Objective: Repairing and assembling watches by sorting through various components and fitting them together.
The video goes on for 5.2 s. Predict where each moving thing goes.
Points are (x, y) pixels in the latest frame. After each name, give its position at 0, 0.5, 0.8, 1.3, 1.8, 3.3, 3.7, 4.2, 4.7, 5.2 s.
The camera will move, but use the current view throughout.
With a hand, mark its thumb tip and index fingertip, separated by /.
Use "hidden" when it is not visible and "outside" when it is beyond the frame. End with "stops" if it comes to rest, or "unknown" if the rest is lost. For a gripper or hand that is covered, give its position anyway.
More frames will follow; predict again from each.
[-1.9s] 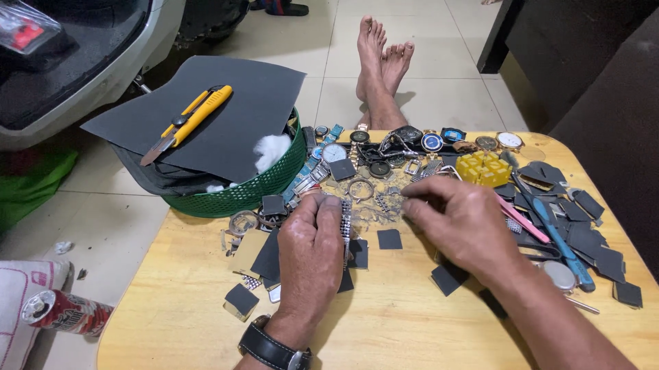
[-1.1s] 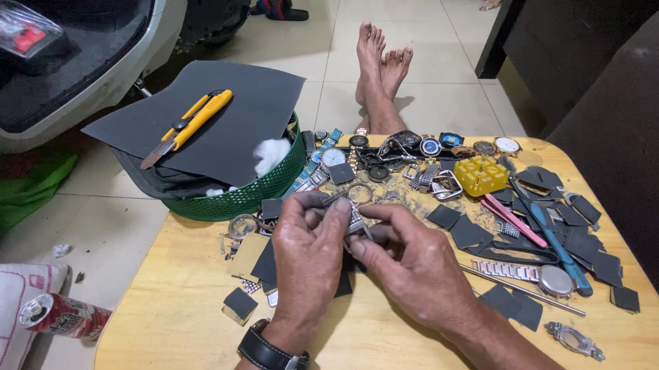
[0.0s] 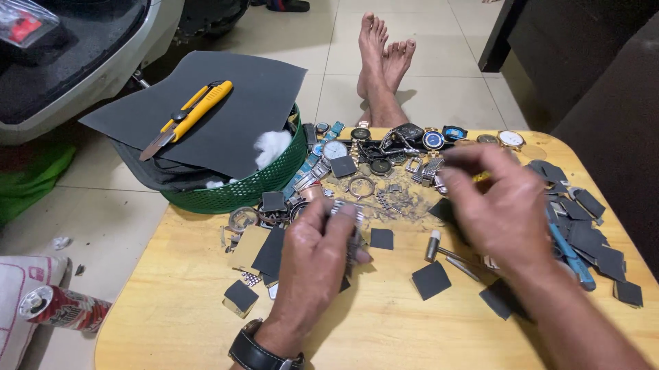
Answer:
rectangular silver watch case with link band: (348, 216) (343, 211) (345, 212) (341, 216) (321, 213) (290, 179) (290, 182) (307, 191) (353, 211) (356, 217)
short silver band link piece: (250, 277) (250, 277) (250, 277) (250, 277) (250, 277) hidden (250, 277) (342, 180) (364, 186) (356, 188)
yellow plastic watch band holder: (481, 180) (490, 170) (504, 177) stops
dark sandpaper square: (441, 211) (441, 211) (448, 209) (453, 195) (440, 202) (440, 202) (440, 202) (440, 202) hidden hidden
dark rectangular sandpaper piece: (270, 253) (270, 253) (270, 253) (270, 253) (270, 253) (271, 255) (282, 252) (295, 248) hidden hidden
left hand: (350, 211)/(356, 221) (344, 205)/(351, 220) (348, 205)/(353, 215) (329, 209)/(341, 191) (302, 199)/(317, 182) (278, 159)/(294, 149) (281, 165)/(298, 155) (307, 163)/(320, 167) (348, 194)/(358, 200) (355, 204)/(357, 206)
right hand: (450, 177)/(449, 159) (491, 170)/(483, 150) (446, 220)/(468, 207) (472, 197)/(477, 183) (382, 230)/(379, 225) (262, 293)/(253, 285) (254, 285)/(250, 279) (358, 186)/(352, 174) (383, 180)/(380, 176) (369, 196)/(370, 184)

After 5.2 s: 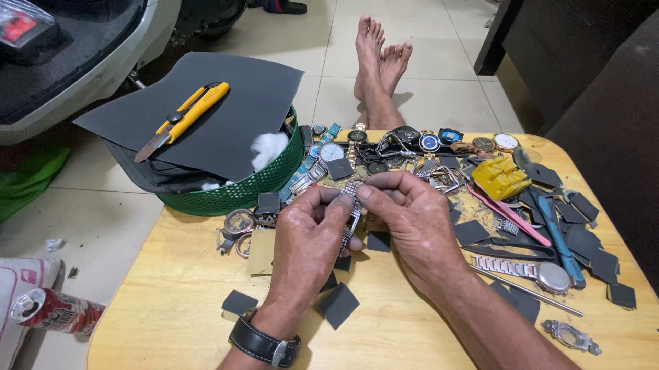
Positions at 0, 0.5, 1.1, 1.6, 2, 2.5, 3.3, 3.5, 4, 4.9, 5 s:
rectangular silver watch case with link band: (352, 218) (349, 221) (349, 221) (349, 221) (353, 223) (355, 223) (346, 209) (356, 201) (337, 214) stops
short silver band link piece: (352, 189) (364, 192) (373, 187) (374, 184) (365, 195) (358, 198) (365, 191) (364, 189) (368, 194) (358, 197) (356, 197)
left hand: (351, 205)/(353, 207) (334, 205)/(351, 211) (335, 204)/(350, 211) (336, 202)/(352, 209) (339, 205)/(352, 210) (344, 206)/(357, 210) (355, 201)/(357, 187) (356, 200)/(358, 189) (375, 212)/(358, 192) (368, 213)/(351, 183) (368, 212)/(349, 182)
right hand: (365, 197)/(366, 185) (369, 191)/(371, 177) (382, 180)/(381, 171) (376, 192)/(378, 169) (370, 190)/(363, 174) (358, 197)/(353, 180) (378, 189)/(375, 172) (374, 191)/(370, 178) (380, 192)/(376, 176) (385, 183)/(384, 174) (384, 183)/(383, 174)

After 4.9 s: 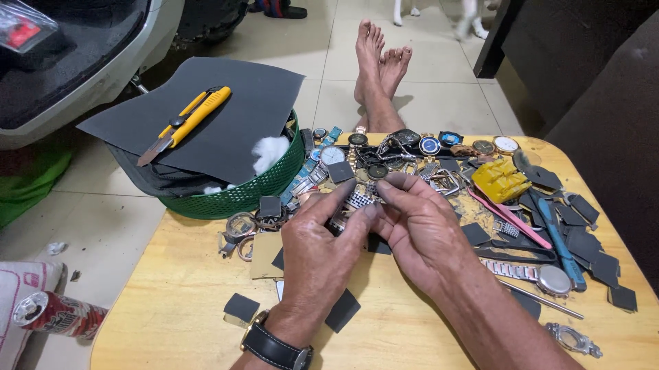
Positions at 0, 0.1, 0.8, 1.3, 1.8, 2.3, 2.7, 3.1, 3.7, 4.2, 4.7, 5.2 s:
rectangular silver watch case with link band: (342, 218) (342, 219) (356, 224) (358, 226) (354, 225) (354, 225) (356, 225) (355, 227) (356, 228) (360, 229) (364, 236) (364, 235)
short silver band link piece: (359, 199) (358, 200) (360, 191) (355, 194) (353, 196) (361, 199) (356, 198) (360, 200) (354, 199) (372, 186) (367, 210) (367, 209)
left hand: (370, 215)/(353, 185) (370, 215)/(351, 185) (358, 210)/(353, 191) (351, 210)/(343, 182) (346, 208)/(340, 185) (349, 208)/(347, 189) (347, 208)/(344, 185) (346, 211)/(340, 187) (346, 210)/(338, 186) (350, 212)/(339, 185) (355, 218)/(349, 190) (355, 218)/(348, 190)
right hand: (386, 185)/(386, 177) (386, 186)/(385, 177) (381, 188)/(378, 182) (372, 196)/(372, 185) (371, 197)/(363, 185) (374, 201)/(374, 189) (366, 201)/(369, 190) (369, 198)/(370, 188) (364, 201)/(365, 191) (386, 188)/(377, 167) (373, 200)/(381, 157) (373, 201)/(385, 157)

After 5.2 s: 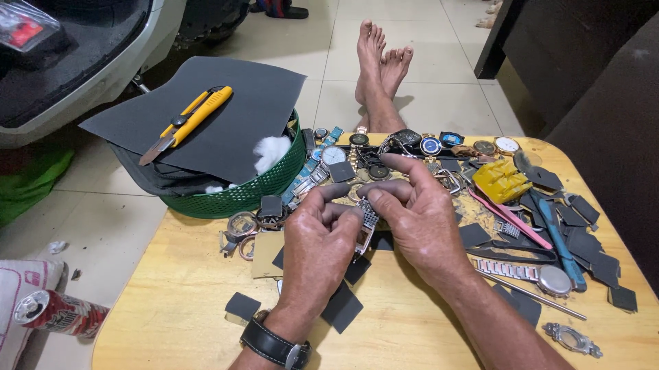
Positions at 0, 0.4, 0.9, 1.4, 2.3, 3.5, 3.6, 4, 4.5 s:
short silver band link piece: (368, 209) (365, 208) (364, 209) (360, 204) (361, 203) (365, 205) (362, 205) (354, 204) (351, 200)
left hand: (355, 217)/(348, 189) (354, 218)/(351, 191) (358, 220)/(356, 194) (353, 207)/(355, 204) (358, 217)/(353, 201) (358, 211)/(362, 210) (361, 212)/(363, 210) (350, 210)/(350, 208) (340, 198)/(346, 204)
right hand: (374, 200)/(386, 157) (371, 200)/(380, 159) (372, 200)/(381, 159) (367, 203)/(365, 179) (373, 206)/(374, 176) (376, 207)/(380, 177) (374, 207)/(381, 176) (394, 187)/(393, 183) (391, 223)/(390, 220)

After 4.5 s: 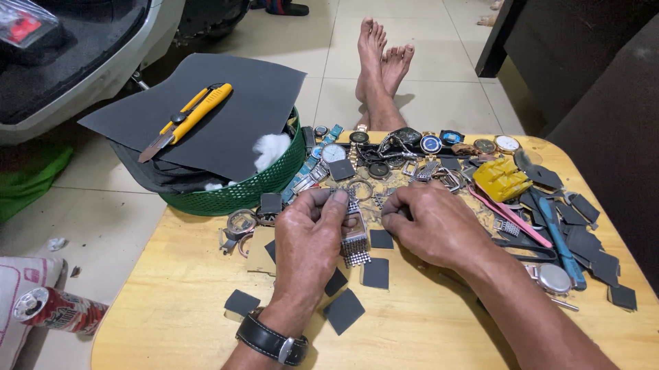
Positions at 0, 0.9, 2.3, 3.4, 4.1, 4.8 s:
rectangular silver watch case with link band: (354, 228) (360, 228) (372, 236) (374, 240) (369, 235) (367, 231)
short silver band link piece: (350, 197) (358, 198) (371, 205) (376, 208) (371, 204) (369, 200)
left hand: (339, 196)/(345, 202) (347, 196)/(354, 201) (363, 218)/(363, 204) (369, 216)/(369, 209) (361, 212)/(361, 204) (359, 206)/(360, 199)
right hand: (391, 221)/(389, 218) (393, 200)/(385, 185) (383, 202)/(388, 190) (386, 204)/(393, 189) (405, 201)/(415, 180) (384, 204)/(384, 182)

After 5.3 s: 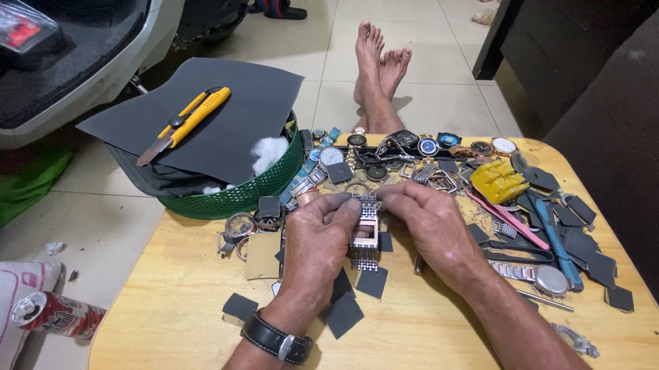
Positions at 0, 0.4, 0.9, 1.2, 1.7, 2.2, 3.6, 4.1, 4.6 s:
left hand: (355, 207)/(354, 200) (355, 207)/(356, 202) (361, 206)/(366, 217) stops
right hand: (387, 200)/(373, 200) (375, 210)/(374, 219) (378, 205)/(379, 221) (376, 211)/(377, 223) (414, 194)/(407, 186) (404, 211)/(384, 201) (397, 218)/(388, 186) (395, 218)/(392, 202) (394, 216)/(394, 203)

